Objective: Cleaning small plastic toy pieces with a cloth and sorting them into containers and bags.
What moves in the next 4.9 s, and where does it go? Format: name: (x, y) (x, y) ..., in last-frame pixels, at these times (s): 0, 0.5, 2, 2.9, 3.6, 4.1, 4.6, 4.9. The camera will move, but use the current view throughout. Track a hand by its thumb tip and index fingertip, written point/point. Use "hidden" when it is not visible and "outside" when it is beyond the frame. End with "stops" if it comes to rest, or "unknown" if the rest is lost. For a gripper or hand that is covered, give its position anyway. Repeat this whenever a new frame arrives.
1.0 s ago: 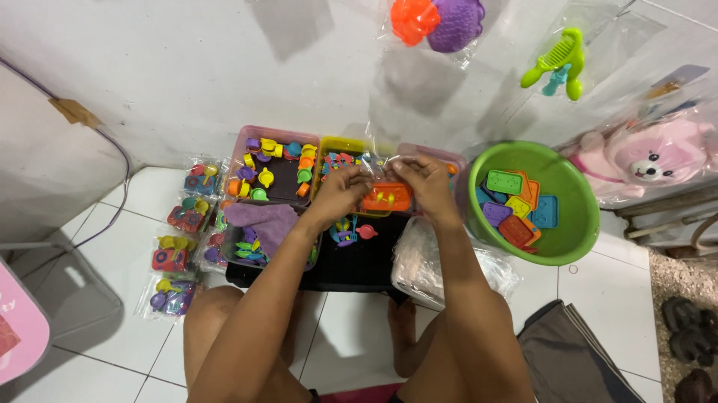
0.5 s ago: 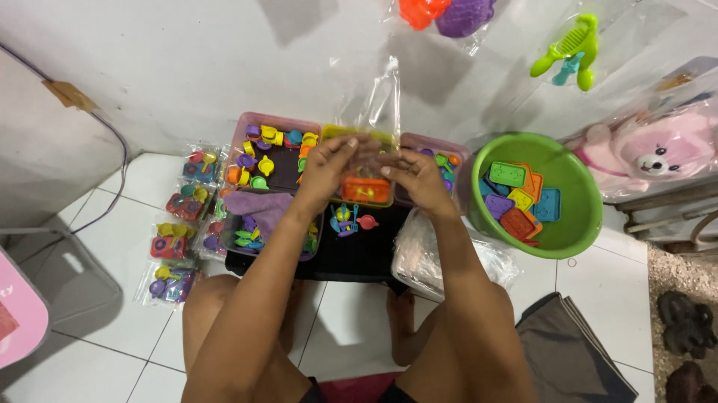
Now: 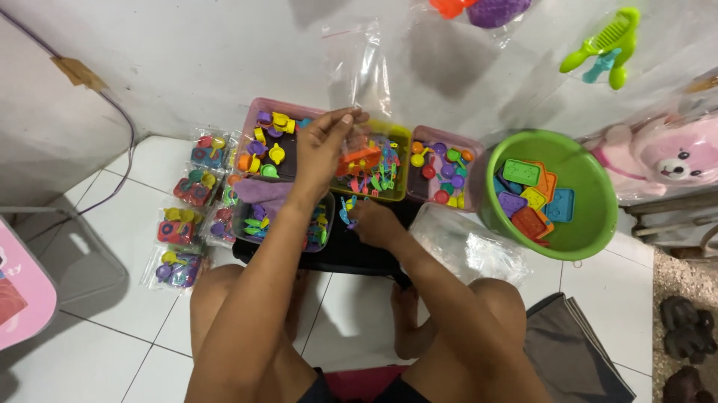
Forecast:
clear plastic bag with orange toy stove: (359, 134) (361, 141) (407, 184) (404, 182) (402, 173) (381, 161) (378, 162) (392, 159)
small purple toy pieces: hidden hidden (441, 152) (427, 156) (411, 155) (396, 141) (384, 159) (397, 149)
left hand: (348, 117)/(357, 109) (348, 120)/(360, 109) (400, 181)/(411, 178) (406, 178)/(415, 168) (402, 176)/(407, 166) (390, 155)/(390, 140) (380, 134)/(385, 118) (398, 171)/(392, 137)
right hand: (352, 225)/(352, 220) (358, 229)/(349, 224) (450, 156)/(453, 147) (427, 143)/(432, 138) (425, 150)/(425, 127) (388, 180)/(390, 168) (378, 182)/(379, 165) (388, 171)/(391, 157)

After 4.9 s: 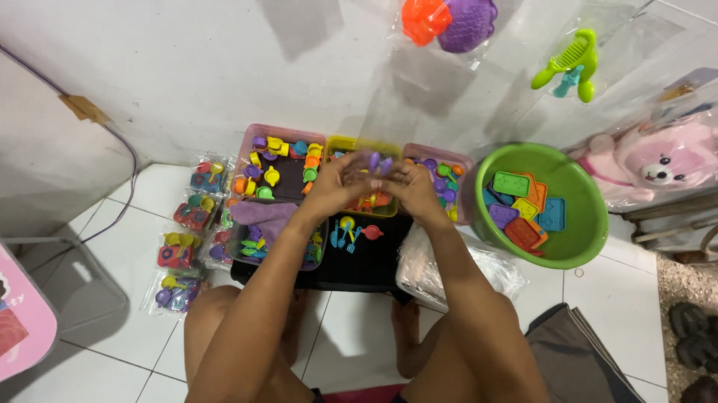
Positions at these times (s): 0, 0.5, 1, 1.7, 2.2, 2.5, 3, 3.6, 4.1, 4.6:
clear plastic bag with orange toy stove: (376, 174) (384, 169) (387, 174) (392, 172) (396, 171) (391, 171) (394, 167) (390, 175) (383, 167) (386, 166)
small purple toy pieces: (379, 163) (384, 169) (390, 174) (390, 177) (395, 174) (392, 182) (392, 186) (394, 193) (389, 187) (382, 185)
left hand: (381, 184)/(374, 152) (369, 188)/(372, 168) (370, 190)/(374, 177) (373, 194)/(376, 179) (378, 186)/(380, 179) (375, 184)/(379, 176) (375, 191)/(380, 179) (387, 198)/(382, 183) (389, 204)/(371, 163) (378, 201)/(372, 160)
right hand: (373, 185)/(376, 172) (387, 163)/(386, 161) (390, 165)/(392, 167) (393, 163)/(399, 164) (395, 158)/(401, 158) (393, 171)/(399, 167) (390, 176)/(398, 162) (393, 170)/(395, 159) (393, 166)/(393, 161) (382, 173)/(386, 163)

